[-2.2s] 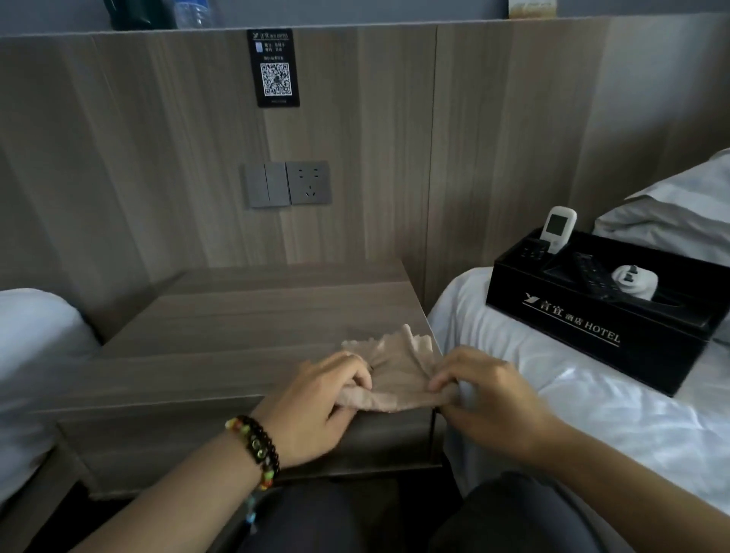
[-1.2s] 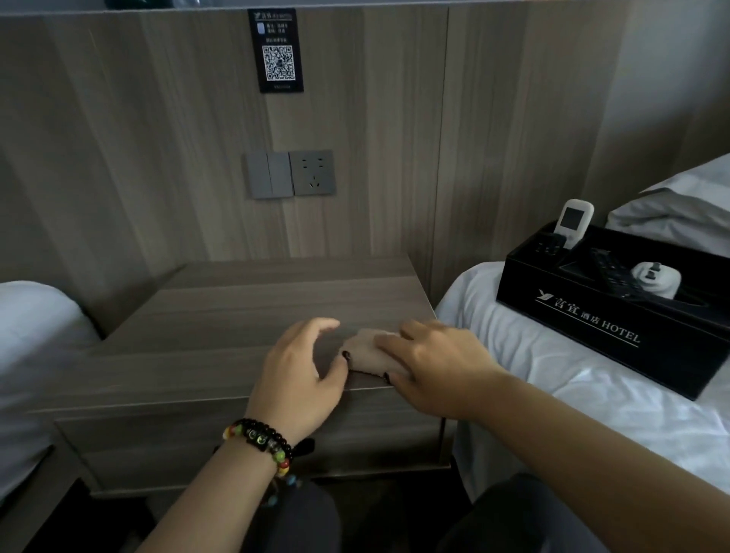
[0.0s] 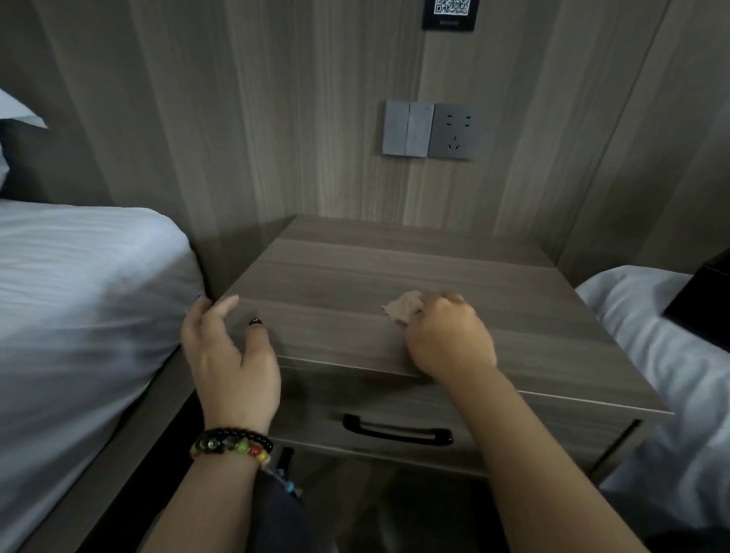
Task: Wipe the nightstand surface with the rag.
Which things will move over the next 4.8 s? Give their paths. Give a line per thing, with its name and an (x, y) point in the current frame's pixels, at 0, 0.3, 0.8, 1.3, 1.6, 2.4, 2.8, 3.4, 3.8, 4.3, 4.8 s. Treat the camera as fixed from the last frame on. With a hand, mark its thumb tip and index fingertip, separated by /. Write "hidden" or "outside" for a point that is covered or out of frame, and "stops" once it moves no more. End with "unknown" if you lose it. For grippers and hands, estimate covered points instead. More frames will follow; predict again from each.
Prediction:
beige rag: (403, 307) (317, 331) (369, 258) (474, 237) (388, 225) (363, 296) (308, 317) (475, 353) (595, 360) (650, 375) (649, 351)
left hand: (250, 325)/(239, 296) (247, 299)/(233, 276) (296, 290)/(281, 270) (303, 294)/(292, 275) (299, 290)/(290, 271) (208, 306)/(223, 286) (168, 336)/(187, 313) (370, 308)/(370, 288) (550, 353)/(556, 319) (604, 377)/(613, 340) (576, 330)/(588, 333)
right hand: (425, 315)/(422, 306) (339, 344)/(325, 314) (377, 265)/(376, 267) (480, 249)/(495, 250) (395, 229)/(400, 235) (375, 292)/(363, 282) (329, 311)/(315, 297) (497, 365)/(470, 332) (585, 382)/(589, 322) (669, 385)/(664, 339) (661, 397)/(662, 384)

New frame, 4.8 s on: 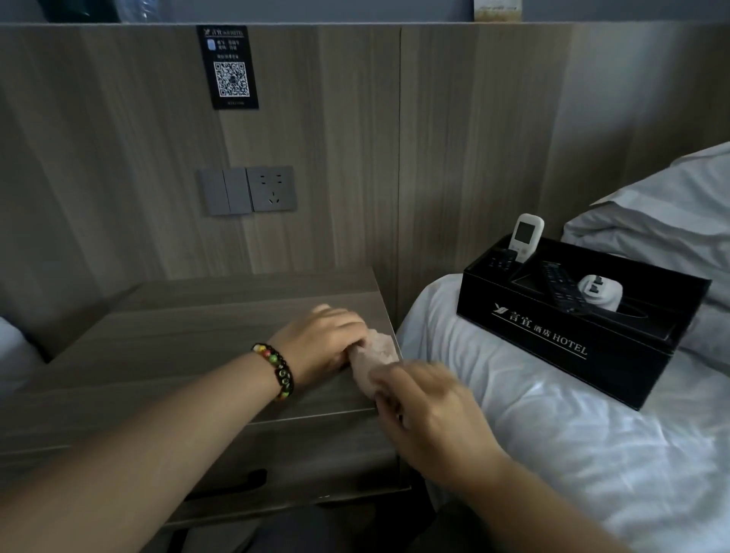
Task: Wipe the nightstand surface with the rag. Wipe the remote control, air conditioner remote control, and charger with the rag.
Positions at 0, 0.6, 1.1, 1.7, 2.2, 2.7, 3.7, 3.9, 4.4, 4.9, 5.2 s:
beige rag: (372, 359) (365, 396) (377, 387) (357, 384) stops
black hotel organizer box: (576, 317) (576, 317) (576, 317) (568, 308) (570, 314) (593, 348) (622, 387) (622, 387) (611, 373) (611, 370) (603, 382)
black remote with white labels: (561, 287) (561, 287) (561, 287) (561, 287) (561, 287) (561, 287) (543, 308) (553, 293) outside outside (715, 313)
left hand: (349, 349)/(359, 349) (370, 404)/(369, 352) (380, 382)/(386, 330) (447, 372)/(458, 326) (452, 380)/(467, 357) (522, 365)/(497, 330) (524, 314)/(532, 279) (525, 285)/(531, 251) (539, 332)/(494, 330) (539, 324)/(529, 345) (529, 354)/(534, 371)
right hand: (385, 394)/(379, 384) (374, 427)/(372, 374) (400, 387)/(395, 344) (578, 347)/(631, 325) (559, 337)/(597, 311) (577, 365)/(607, 342) (562, 330)/(550, 277) (559, 308)/(550, 278) outside outside (716, 323)/outside

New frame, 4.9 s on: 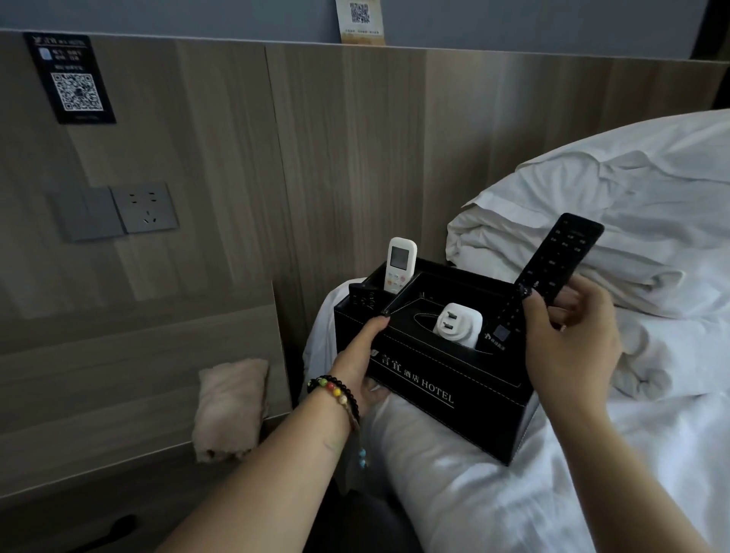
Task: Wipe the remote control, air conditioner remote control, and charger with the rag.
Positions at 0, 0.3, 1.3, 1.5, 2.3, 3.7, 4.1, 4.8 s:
black hotel organizer box: (443, 353) (434, 365) (28, 374) outside outside outside outside outside
black remote with white labels: (543, 283) (520, 295) (157, 240) (36, 254) outside (17, 269) outside (28, 338)
left hand: (397, 320)/(397, 340) (388, 348)/(398, 363) outside outside outside outside outside (56, 346)/(112, 334)
right hand: (532, 293)/(556, 276) (511, 303)/(531, 283) (220, 253)/(239, 231) (115, 272)/(133, 249) (21, 348)/(77, 322) (44, 289)/(71, 291) (3, 313)/outside (200, 377)/(207, 356)

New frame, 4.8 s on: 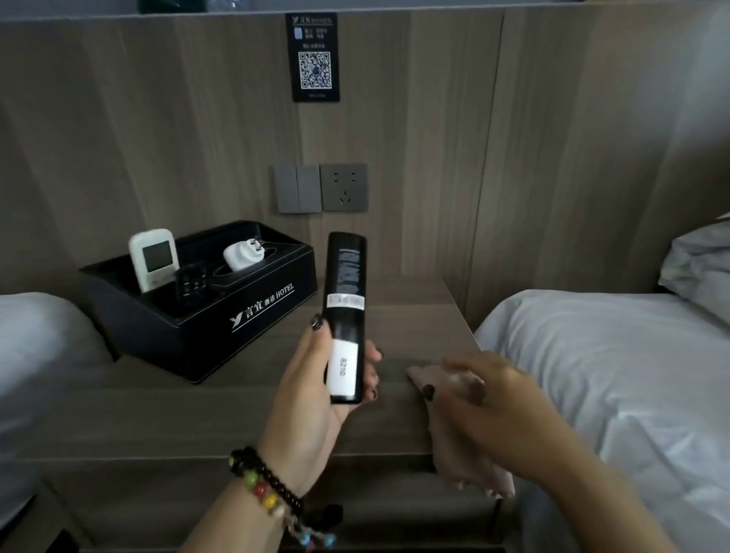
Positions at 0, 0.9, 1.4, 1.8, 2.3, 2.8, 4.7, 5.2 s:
beige rag: (454, 428) (414, 349) (364, 340) (352, 340) (294, 399) (355, 445) hidden (452, 364)
black remote with white labels: (346, 317) (376, 360) (356, 351) (353, 359) (300, 322) (293, 334) hidden hidden
left hand: (332, 323)/(365, 318) (369, 364)/(400, 373) (344, 348)/(381, 357) (343, 348)/(383, 335) (281, 328)/(327, 316) (310, 327)/(295, 316) unknown
right hand: (436, 383)/(434, 359) (435, 337)/(440, 290) (396, 366)/(381, 314) (388, 376)/(367, 320) (334, 441)/(291, 388) (361, 411)/(350, 373) unknown

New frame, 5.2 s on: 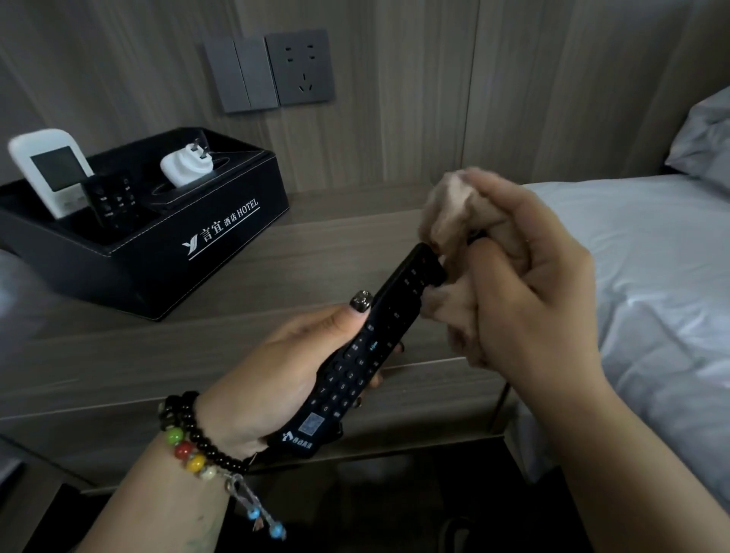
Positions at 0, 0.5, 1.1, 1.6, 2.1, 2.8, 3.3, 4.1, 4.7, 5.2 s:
beige rag: (459, 251) (421, 284) (268, 335) (378, 383) (382, 375) (353, 247) (436, 263) (427, 274) (388, 283) (389, 283)
black remote with white labels: hidden (342, 309) (246, 255) (257, 232) (264, 238) (346, 238) (356, 307) (366, 204) (349, 233) (349, 233)
right hand: (481, 250)/(457, 182) (436, 280)/(413, 216) (334, 379)/(272, 317) (346, 325)/(306, 321) (378, 302)/(354, 285) (397, 314)/(359, 246) (466, 270)/(443, 216) (444, 275)/(426, 237) (404, 292)/(385, 252) (417, 291)/(391, 252)

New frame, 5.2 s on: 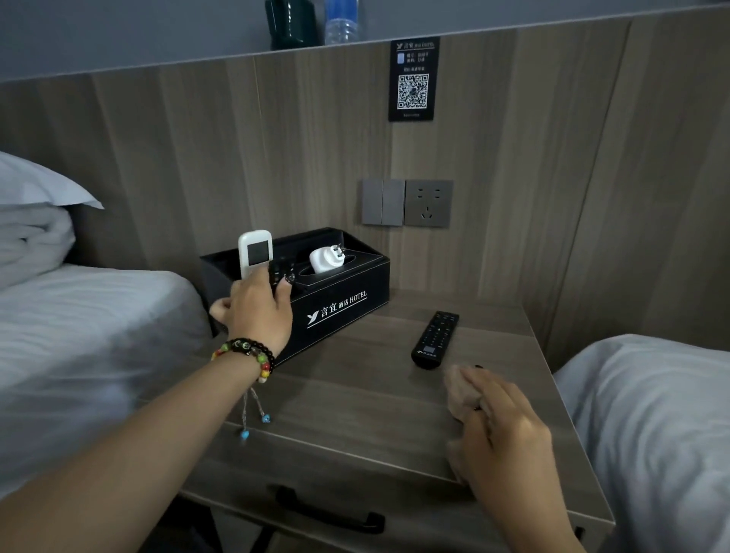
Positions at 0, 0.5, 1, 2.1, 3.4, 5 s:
beige rag: (460, 399) (463, 404) (376, 421) (381, 411) (512, 394) (351, 420)
slim black remote: (282, 274) (337, 353) (350, 377) (363, 372) (443, 458) (363, 368)
left hand: (278, 278)/(273, 285) (311, 298)/(340, 291) (331, 327)/(362, 323) (336, 322)/(386, 320) (480, 440)/(501, 401) (358, 336)/(396, 335)
right hand: (484, 415)/(467, 371) (481, 407)/(462, 364) (401, 462)/(370, 395) (411, 449)/(383, 401) (524, 396)/(524, 347) (367, 461)/(354, 411)

